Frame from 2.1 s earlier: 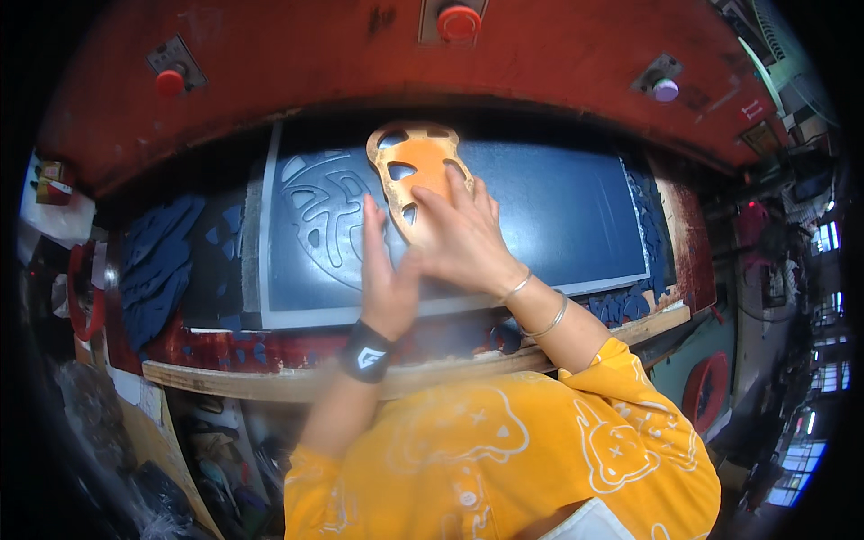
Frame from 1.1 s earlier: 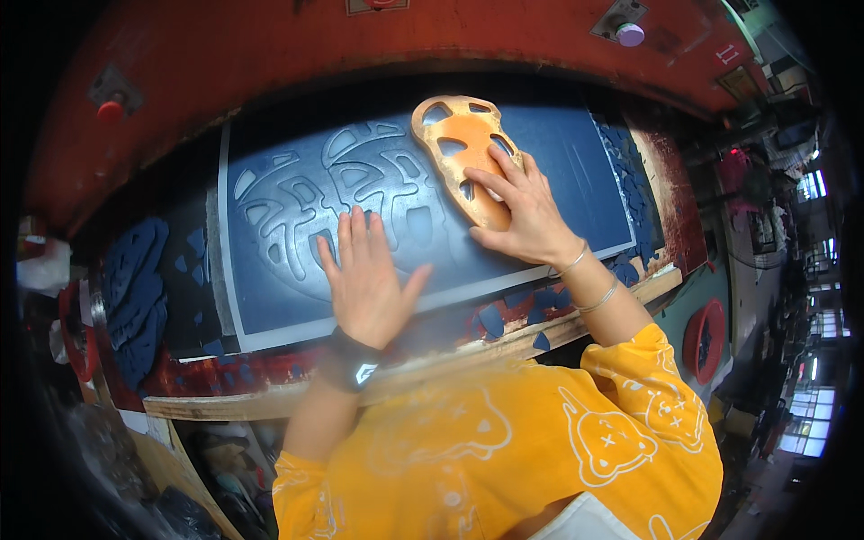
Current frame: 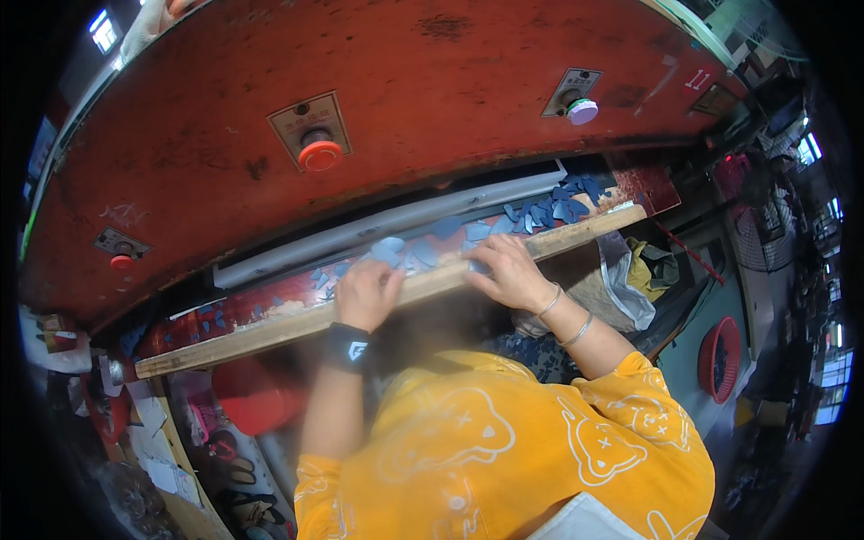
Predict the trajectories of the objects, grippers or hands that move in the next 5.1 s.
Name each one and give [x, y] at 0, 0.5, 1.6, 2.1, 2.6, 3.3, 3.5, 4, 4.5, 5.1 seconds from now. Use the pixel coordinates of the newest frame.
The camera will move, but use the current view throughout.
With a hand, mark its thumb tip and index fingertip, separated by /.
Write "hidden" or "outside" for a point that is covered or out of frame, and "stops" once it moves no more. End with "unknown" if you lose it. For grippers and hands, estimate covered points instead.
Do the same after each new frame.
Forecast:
orange shoe-shaped cutting die: [425, 168] [425, 168] [466, 106] [462, 111] [488, 135] [488, 135] [488, 135] [488, 135] [456, 94] [559, 114]
left hand: [401, 273]/[387, 280] [401, 272]/[383, 284] [427, 190]/[389, 151] [417, 195]/[386, 151] [418, 286]/[414, 280] [406, 274]/[395, 280] [404, 271]/[392, 280] [414, 272]/[398, 278] [481, 137]/[440, 107] [486, 175]/[461, 131]
right hand: [472, 278]/[469, 258] [474, 282]/[473, 262] [470, 112]/[456, 87] [480, 150]/[479, 114] [560, 72]/[596, 57] [506, 252]/[505, 244] [505, 254]/[505, 240] [520, 226]/[512, 214] [470, 145]/[468, 102] [602, 115]/[558, 100]

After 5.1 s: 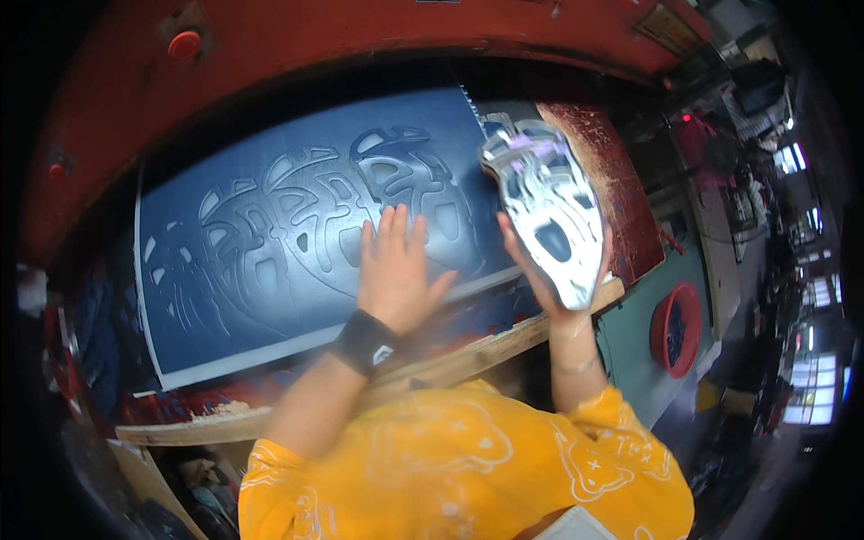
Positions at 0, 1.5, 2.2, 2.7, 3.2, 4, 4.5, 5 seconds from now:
orange shoe-shaped cutting die: [547, 209] [567, 212] stops
large dark blue sheet: [317, 227] [350, 256] [376, 277] [365, 256] [360, 245] [323, 261] [331, 269] [331, 269]
bunch of dark blue cut-out shoe pieces: hidden hidden [417, 208] [259, 86] [360, 273] [285, 243] [298, 258] [312, 244]
left hand: [445, 272]/[416, 215] [133, 391]/[114, 367] [427, 194]/[429, 166] [182, 73]/[218, 39] [395, 347]/[417, 291] [276, 221]/[297, 196] [305, 253]/[314, 211] [310, 234]/[326, 201]
right hand: [604, 221]/[548, 182] [548, 229]/[536, 213] [504, 292]/[507, 271] [465, 266]/[475, 257] [457, 359]/[437, 353] [382, 279]/[388, 269] [319, 311]/[340, 291] [336, 285]/[343, 288]

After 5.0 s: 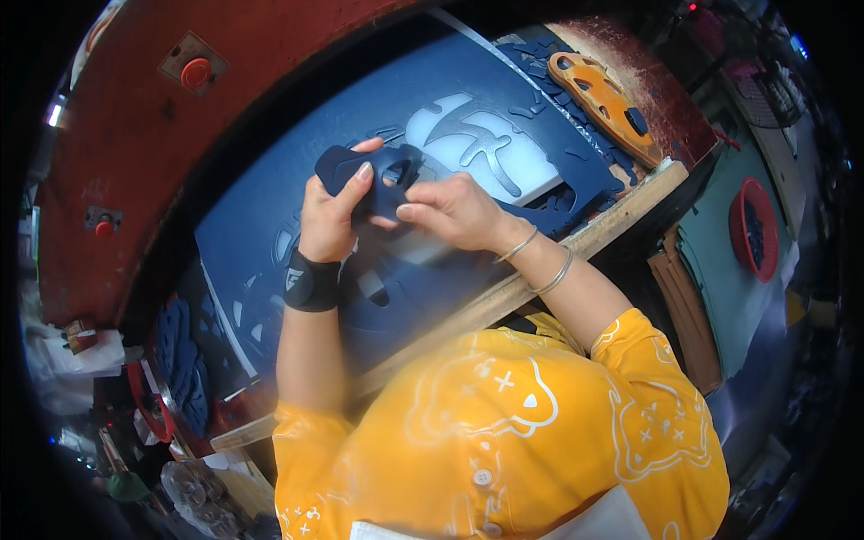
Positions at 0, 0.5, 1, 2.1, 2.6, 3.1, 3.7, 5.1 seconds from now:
large dark blue sheet: [391, 196] [374, 197] [379, 205] [379, 205] [351, 228] [280, 270] stops
bunch of dark blue cut-out shoe pieces: [370, 181] [148, 117] [329, 270] [244, 235] [98, 256] [284, 318] [202, 325] [217, 311]
left hand: [365, 169]/[373, 143] [96, 155]/[113, 120] [385, 338]/[398, 287] [211, 210]/[230, 178] [74, 258]/[78, 225] [345, 371]/[339, 325] [204, 329]/[188, 294] [211, 315]/[191, 283]
right hand: [402, 211]/[410, 215] [451, 221]/[441, 212] [435, 287]/[429, 275] [281, 262]/[283, 255] [346, 340]/[326, 322] [376, 363]/[377, 352] [246, 347]/[220, 328] [238, 326]/[237, 299]

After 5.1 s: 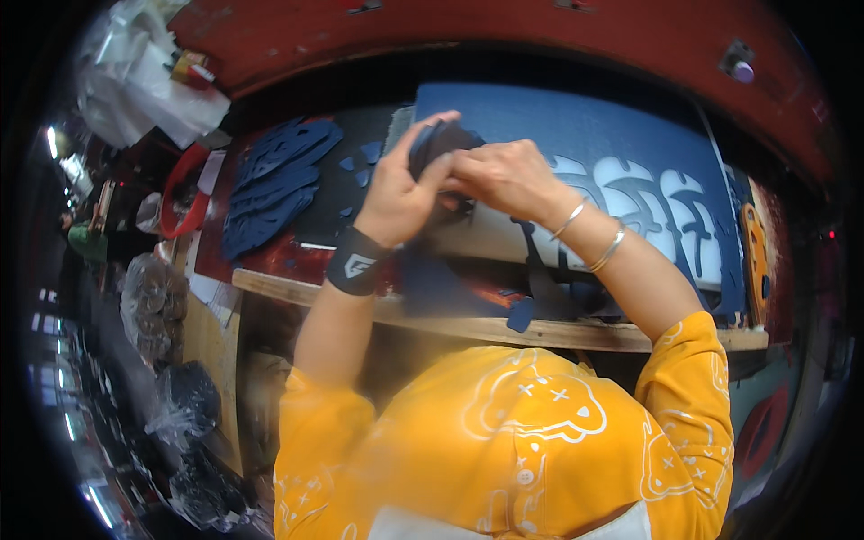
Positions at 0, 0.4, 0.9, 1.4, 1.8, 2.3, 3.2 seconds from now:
large dark blue sheet: [574, 196] [574, 196] [574, 196] [568, 176] [564, 179] [568, 180] [587, 221]
bunch of dark blue cut-out shoe pieces: [445, 162] [452, 146] [451, 134] [284, 59] [195, 90] hidden hidden
left hand: [452, 159]/[454, 117] [450, 145]/[458, 113] [415, 106]/[432, 88] [221, 38]/[234, 24] [190, 64]/[184, 56] [355, 161]/[324, 128] [387, 212]/[384, 185]
right hand: [445, 192]/[464, 170] [446, 208]/[471, 183] [514, 157]/[506, 172] [539, 259]/[544, 269] [525, 280]/[527, 266] [690, 270]/[694, 257] [720, 320]/[724, 309]

